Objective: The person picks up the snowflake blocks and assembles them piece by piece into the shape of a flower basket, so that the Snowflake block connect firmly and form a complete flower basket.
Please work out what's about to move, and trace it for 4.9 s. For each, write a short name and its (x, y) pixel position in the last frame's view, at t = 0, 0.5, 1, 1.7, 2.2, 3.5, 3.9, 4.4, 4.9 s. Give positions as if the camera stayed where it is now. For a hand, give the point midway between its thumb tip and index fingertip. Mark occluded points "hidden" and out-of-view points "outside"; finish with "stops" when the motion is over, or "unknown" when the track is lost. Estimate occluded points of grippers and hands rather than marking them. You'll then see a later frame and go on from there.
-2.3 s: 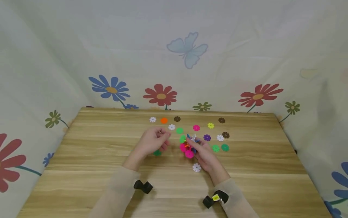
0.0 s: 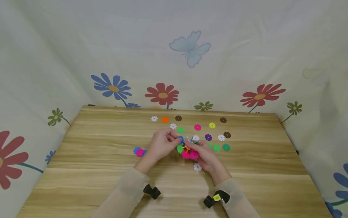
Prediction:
blue snowflake block: (181, 139) (181, 140) (183, 146) (183, 149) (181, 149) (183, 149) (185, 153) stops
teal green snowflake block: (159, 152) (159, 152) (159, 152) (169, 138) (178, 139) (180, 140) (181, 144) stops
pink snowflake block: (140, 153) (140, 153) (140, 153) (140, 153) (140, 153) (140, 153) (140, 153) (140, 147) (174, 135)
left hand: (174, 139) (176, 140) (158, 143) (163, 137) (171, 137) (166, 135) (143, 142) (140, 147) (169, 133)

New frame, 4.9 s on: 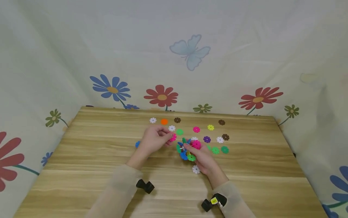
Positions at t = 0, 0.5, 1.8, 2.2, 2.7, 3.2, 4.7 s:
blue snowflake block: (184, 156) (183, 156) (184, 157) (187, 157) (187, 160) (186, 163) hidden
teal green snowflake block: (179, 148) (178, 149) (178, 151) (181, 152) (179, 157) (178, 160) (189, 156)
pink snowflake block: (173, 137) (177, 141) (177, 143) (178, 144) (175, 150) (174, 152) (182, 153)
blue snowflake block: (138, 144) (138, 144) (138, 144) (140, 143) (150, 139) (174, 143) (178, 145)
left hand: (168, 135) (171, 139) (169, 138) (138, 141) (146, 138) (169, 140) (163, 137)

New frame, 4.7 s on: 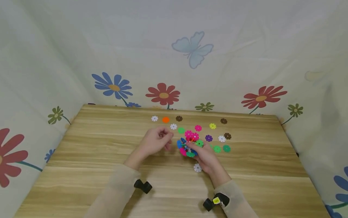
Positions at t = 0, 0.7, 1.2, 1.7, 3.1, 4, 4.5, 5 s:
multicolored snowflake block assembly: (190, 144) (189, 146) (187, 148) (187, 148) (184, 152) (183, 149) (188, 145) (186, 141)
teal green snowflake block: (190, 154) (191, 156) (190, 158) (190, 158) (188, 161) (188, 158) (191, 154) (189, 151)
pink snowflake block: (183, 151) (184, 155) (182, 156) (182, 157) (180, 162) (180, 159) (183, 154) (181, 150)
blue snowflake block: (179, 144) (179, 147) (177, 150) (177, 150) (174, 156) (174, 153) (179, 147) (177, 145)
blue snowflake block: hidden (148, 149) (169, 140) (178, 142) (176, 149) (176, 146) (180, 138) (178, 136)
left hand: (165, 136) (144, 147) (163, 137) (172, 141) (176, 139) (175, 136) (175, 138) (173, 137)
right hand: (182, 140) (180, 142) (178, 144) (178, 144) (175, 147) (178, 144) (183, 139) (184, 136)

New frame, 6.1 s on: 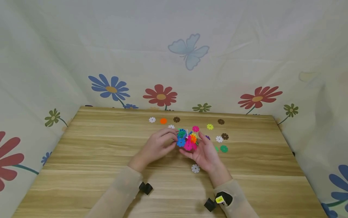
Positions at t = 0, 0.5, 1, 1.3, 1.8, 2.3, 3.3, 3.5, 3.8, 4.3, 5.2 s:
multicolored snowflake block assembly: (188, 140) (185, 143) (185, 146) (184, 146) (184, 146) (185, 147) (187, 147) (188, 146) stops
white snowflake block: (152, 120) (152, 120) (152, 120) (152, 120) (157, 126) (175, 138) (179, 140) (182, 137) (185, 134) (185, 133) (183, 135)
white snowflake block: (171, 127) (171, 127) (171, 127) (171, 127) (171, 127) (171, 127) (171, 127) (171, 127) (171, 127) (170, 132) (179, 142)
right hand: (188, 132) (185, 134) (181, 139) (183, 139) (182, 138) (181, 138) (182, 138) (185, 136) (190, 135) (191, 136) (186, 137)

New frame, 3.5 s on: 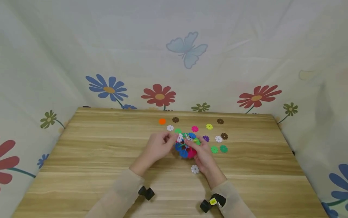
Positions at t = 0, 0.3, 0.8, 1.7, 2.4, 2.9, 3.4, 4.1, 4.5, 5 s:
white snowflake block: (181, 138) (184, 134) (184, 133) (182, 135) (181, 135) (181, 137) (183, 132) (188, 129) stops
white snowflake block: (170, 128) (170, 128) (169, 133) (178, 143) (178, 143) (180, 145) (178, 139) (182, 133) stops
orange snowflake block: (162, 121) (162, 121) (162, 121) (162, 121) (162, 121) (162, 121) (162, 121) (163, 128) (175, 142) (179, 144)

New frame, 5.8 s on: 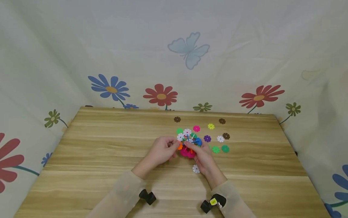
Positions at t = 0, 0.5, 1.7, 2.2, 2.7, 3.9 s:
multicolored snowflake block assembly: (189, 144) (188, 143) (193, 138) (188, 140) (188, 141) (213, 145)
white snowflake block: (187, 132) (186, 133) (197, 127) (192, 130) (193, 131) (221, 136)
white snowflake block: (181, 137) (179, 137) (189, 127) (184, 130) (185, 130) (214, 133)
orange snowflake block: (180, 147) (180, 147) (185, 133) (180, 136) (180, 136) (208, 137)
brown snowflake block: (177, 119) (177, 119) (175, 129) (177, 143) (179, 145) hidden
left hand: (173, 146) (173, 146) (170, 127) (170, 141) (171, 142) unknown
right hand: (182, 139) (182, 138) (190, 135) (183, 138) (181, 138) (207, 139)

